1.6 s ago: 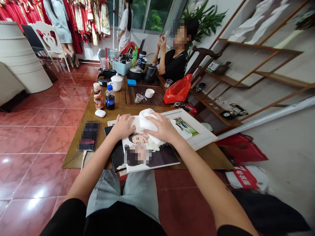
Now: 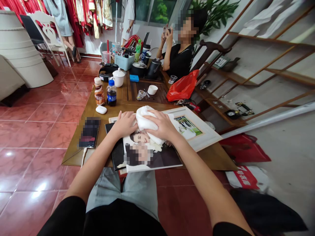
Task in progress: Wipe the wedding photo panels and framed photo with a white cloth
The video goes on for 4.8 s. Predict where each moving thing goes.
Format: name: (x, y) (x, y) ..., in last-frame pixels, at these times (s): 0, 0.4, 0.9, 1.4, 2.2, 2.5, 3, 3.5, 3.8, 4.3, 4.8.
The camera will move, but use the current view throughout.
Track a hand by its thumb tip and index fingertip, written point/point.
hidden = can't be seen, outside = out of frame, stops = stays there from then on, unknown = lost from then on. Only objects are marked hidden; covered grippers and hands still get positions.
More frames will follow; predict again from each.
white cloth: (149, 123) (161, 146) (143, 157) (169, 153) (157, 129) (172, 154) (158, 141) (148, 122) (157, 138) (148, 154) (154, 153)
right hand: (144, 129)/(142, 117) (154, 157)/(147, 141) (131, 177)/(123, 152) (157, 164)/(153, 144) (150, 135)/(149, 123) (162, 164)/(155, 147) (149, 152)/(144, 135) (144, 130)/(142, 118) (151, 147)/(145, 133) (138, 170)/(130, 149) (141, 168)/(136, 147)

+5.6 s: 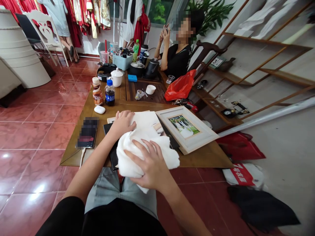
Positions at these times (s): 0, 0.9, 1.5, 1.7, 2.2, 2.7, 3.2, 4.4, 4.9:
white cloth: (144, 156) (165, 142) (151, 118) (157, 130) (172, 157) (155, 129) (148, 125) (165, 151) (148, 154)
right hand: (129, 174)/(125, 151) (153, 148)/(151, 133) (145, 124)/(145, 113) (150, 136)/(150, 122) (159, 168)/(154, 149) (144, 136)/(142, 122) (142, 133)/(140, 121) (151, 160)/(148, 142) (133, 171)/(129, 149)

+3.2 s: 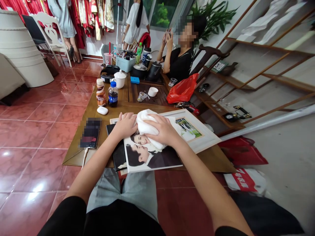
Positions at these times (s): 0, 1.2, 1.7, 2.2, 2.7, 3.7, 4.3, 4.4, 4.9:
white cloth: (151, 127) (168, 153) (151, 156) (173, 156) (148, 154) (152, 149) (151, 120) (151, 119) (164, 142)
right hand: (145, 134)/(143, 122) (153, 162)/(150, 144) (136, 172)/(132, 150) (158, 164)/(156, 146) (132, 170)/(129, 148) (139, 162)/(135, 143) (146, 125)/(146, 114) (145, 124)/(145, 113) (155, 151)/(150, 137)

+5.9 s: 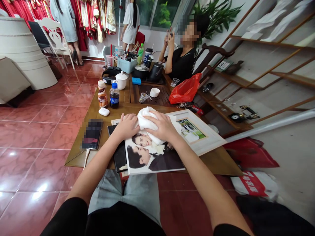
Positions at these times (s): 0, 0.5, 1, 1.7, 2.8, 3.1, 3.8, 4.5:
white cloth: (150, 123) (161, 156) (146, 157) (170, 144) (161, 158) (157, 145) (149, 152) (174, 157)
right hand: (144, 129)/(143, 117) (153, 169)/(144, 151) (130, 178)/(124, 153) (157, 149)/(156, 135) (159, 177)/(146, 159) (143, 156)/(141, 140) (140, 169)/(132, 149) (163, 168)/(157, 153)

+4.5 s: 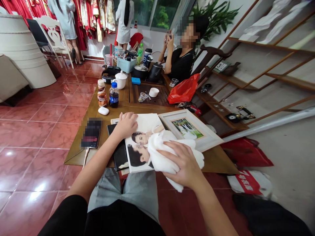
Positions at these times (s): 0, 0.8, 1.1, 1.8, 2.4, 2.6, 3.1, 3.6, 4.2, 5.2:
white cloth: (172, 155) (161, 136) (159, 149) (159, 151) (176, 146) (196, 132) (193, 136) (197, 138) stops
wedding couple portrait panel: (149, 142) (149, 142) (149, 142) (149, 142) (149, 142) (152, 142) (156, 141) (157, 143) (169, 146) (163, 160)
left hand: (135, 122)/(138, 117) (136, 123)/(138, 118) (136, 122)/(139, 117) (135, 123)/(139, 117) (135, 123)/(138, 118) (135, 123)/(137, 118) (134, 122)/(137, 117) (134, 120)/(137, 115) (140, 110)/(139, 111) unknown
right hand: (161, 166)/(156, 152) (150, 144)/(148, 130) (150, 161)/(144, 146) (148, 164)/(142, 146) (171, 149)/(169, 137) (192, 137)/(196, 127) (183, 134)/(185, 126) (171, 169)/(160, 173) (169, 164)/(162, 170) (171, 193)/(162, 195)

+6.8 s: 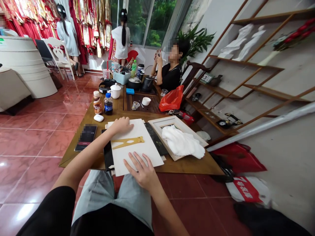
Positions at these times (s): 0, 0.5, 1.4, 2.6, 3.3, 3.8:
white cloth: (182, 142) (182, 142) (179, 138) (136, 158) (152, 156) (134, 160)
left hand: (133, 125)/(128, 123) (133, 126)/(128, 124) (129, 130)/(126, 122) stops
right hand: (134, 168)/(124, 160) (130, 170)/(123, 161) (175, 138)/(178, 132) (122, 180)/(120, 156) (139, 165)/(142, 150) (117, 180)/(119, 160)

